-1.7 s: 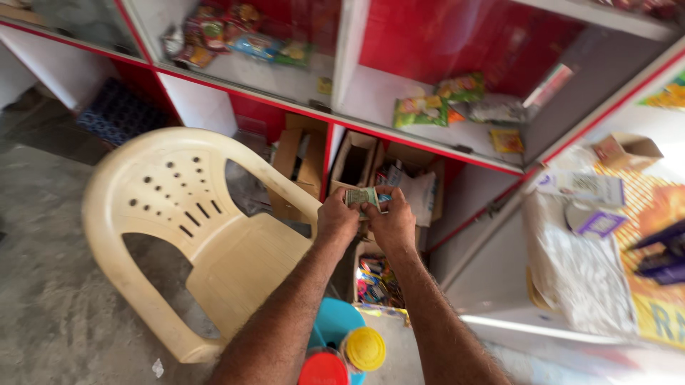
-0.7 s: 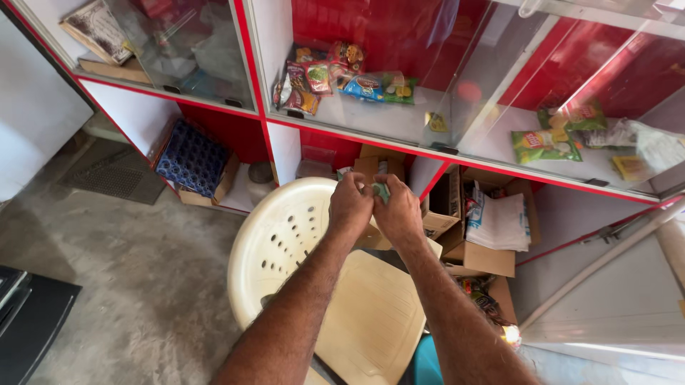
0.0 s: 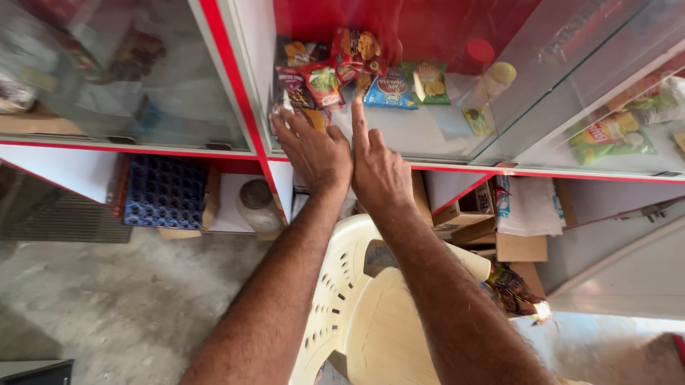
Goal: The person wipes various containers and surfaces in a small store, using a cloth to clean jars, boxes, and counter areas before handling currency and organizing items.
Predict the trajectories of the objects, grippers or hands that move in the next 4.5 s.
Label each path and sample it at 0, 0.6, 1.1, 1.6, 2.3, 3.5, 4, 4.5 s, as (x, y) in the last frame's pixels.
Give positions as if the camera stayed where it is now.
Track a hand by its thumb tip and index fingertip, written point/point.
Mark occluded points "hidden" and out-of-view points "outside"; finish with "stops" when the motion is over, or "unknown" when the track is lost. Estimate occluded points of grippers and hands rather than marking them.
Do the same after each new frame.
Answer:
folded green banknote: hidden hidden hidden hidden hidden hidden (568, 352) outside
sliding glass cabinet door: (391, 77) (407, 85) (439, 88) (557, 110) (570, 134) (570, 134) hidden hidden
small yellow sachet: (478, 121) (478, 121) (478, 121) (478, 121) (475, 135) (471, 172) (570, 318) outside
left hand: (328, 129)/(278, 111) (367, 156)/(323, 130) (351, 117)/(332, 91) (472, 121)/(467, 109) (460, 133)/(485, 118) (489, 170)/(473, 167) (560, 320)/(552, 302) outside
right hand: (355, 153)/(367, 100) (412, 181)/(426, 164) (372, 167)/(373, 149) (419, 169)/(432, 157) (447, 157)/(447, 163) (476, 188)/(480, 189) (588, 340)/(576, 336) outside

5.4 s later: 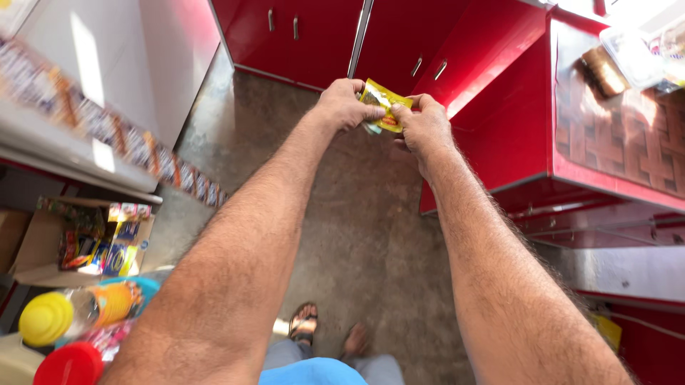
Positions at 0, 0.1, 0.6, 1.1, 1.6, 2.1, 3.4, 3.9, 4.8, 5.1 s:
folded green banknote: (372, 127) (373, 103) (420, 33) (469, 20) (513, 41) (574, 133) hidden hidden hidden hidden
small yellow sachet: (386, 106) (388, 82) (442, 33) outside hidden hidden hidden hidden hidden hidden
red cash drawer: hidden hidden hidden hidden hidden (652, 231) (652, 231) (660, 232) outside outside
left hand: (385, 114)/(379, 100) (383, 86)/(373, 77) (416, 15)/(418, 18) (468, 15)/(474, 4) (506, 35)/(498, 35) (564, 125)/(568, 117) (679, 225)/outside (641, 254)/(666, 245) (663, 282)/(667, 274) (662, 312)/(640, 302)
right hand: (397, 106)/(400, 105) (399, 85)/(403, 86) (453, 46)/(452, 47) (486, 11)/(475, 19) (522, 40)/(520, 42) (571, 133)/(576, 131) (680, 225)/outside (645, 255)/(645, 253) (657, 288)/(664, 293) (674, 292)/(672, 286)

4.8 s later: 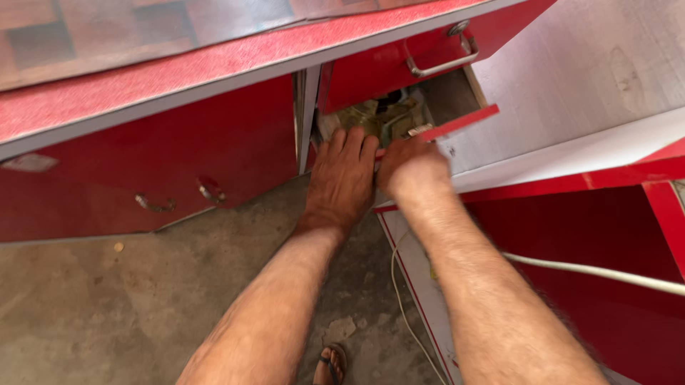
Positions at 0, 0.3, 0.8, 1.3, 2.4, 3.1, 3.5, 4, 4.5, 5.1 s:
red cash drawer: (415, 120) (413, 154) stops
yellowish banknote: (394, 118) (394, 118) (394, 118) (406, 168) (447, 131) (428, 145) (417, 137) (278, 120) outside outside
left hand: (373, 164)/(372, 148) (396, 207)/(371, 210) (383, 155)/(385, 150) (380, 188)/(369, 163) (398, 146)/(404, 115) (404, 133)/(406, 122) (386, 135)/(389, 133) (291, 124)/(272, 113) outside outside
right hand: (390, 163)/(404, 158) (404, 158)/(401, 147) (423, 166)/(439, 136) (410, 177)/(405, 159) (441, 140)/(450, 129) (427, 157)/(433, 147) (434, 159)/(429, 155) (293, 144)/(299, 135) outside outside

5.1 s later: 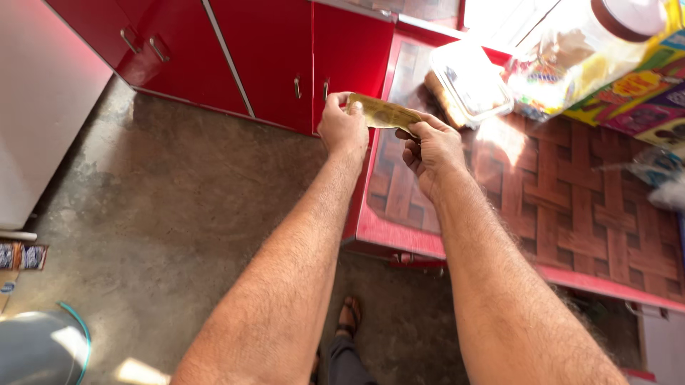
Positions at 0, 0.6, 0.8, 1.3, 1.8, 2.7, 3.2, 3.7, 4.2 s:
red cash drawer: outside outside outside outside outside (601, 291) (642, 302) hidden hidden
yellowish banknote: (383, 113) (403, 66) (407, 60) (422, 31) hidden hidden hidden hidden hidden
left hand: (355, 101)/(353, 100) (394, 92)/(391, 102) (394, 83)/(399, 101) (402, 83)/(399, 102) (448, 121)/(440, 122) (546, 312)/(567, 304) (581, 306)/(604, 301) (579, 263)/(608, 251) (529, 241)/(546, 230)
right hand: (413, 124)/(404, 112) (410, 86)/(412, 86) (412, 72)/(414, 72) (402, 57)/(400, 60) (468, 113)/(466, 114) (557, 308)/(578, 320) (584, 294)/(607, 288) (596, 262)/(604, 248) (543, 239)/(540, 236)

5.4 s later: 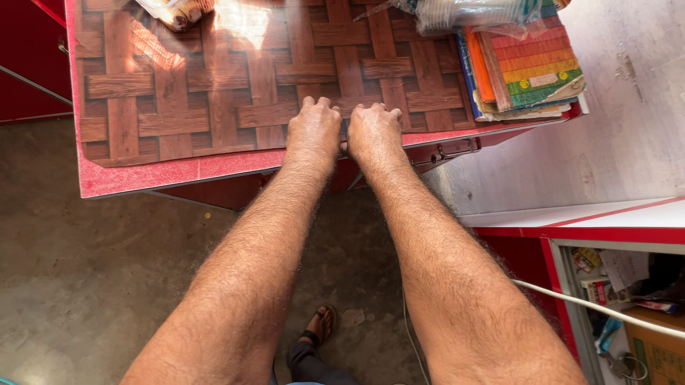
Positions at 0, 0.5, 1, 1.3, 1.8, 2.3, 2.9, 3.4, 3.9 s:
left hand: (327, 145)/(329, 118) (321, 141)/(328, 113) (316, 134)/(320, 108) (313, 128)/(316, 106) (284, 146)/(282, 112) (178, 165)/(174, 151) (179, 187)/(175, 158) (140, 218)/(156, 196) (59, 213)/(74, 181)
right hand: (343, 149)/(365, 117) (339, 144)/(363, 118) (332, 127)/(338, 97) (332, 108)/(328, 91) (320, 121)/(312, 108) (192, 164)/(189, 153) (178, 165)/(184, 152) (158, 203)/(169, 190) (61, 171)/(39, 141)

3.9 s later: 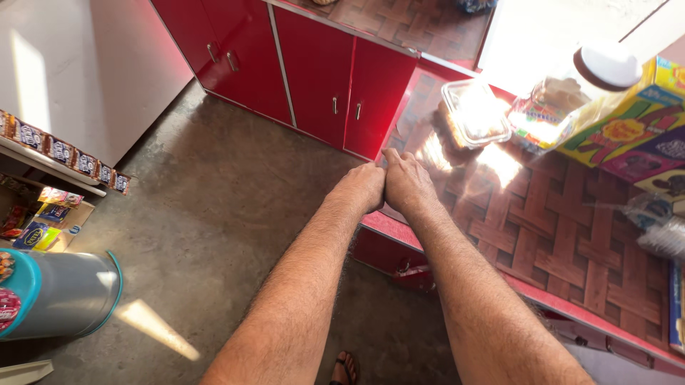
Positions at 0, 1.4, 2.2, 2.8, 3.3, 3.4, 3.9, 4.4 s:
left hand: (373, 195)/(386, 183) (145, 49)/(140, 37) outside outside outside outside outside outside
right hand: (390, 175)/(387, 153) (144, 44)/(149, 32) outside outside outside outside outside outside

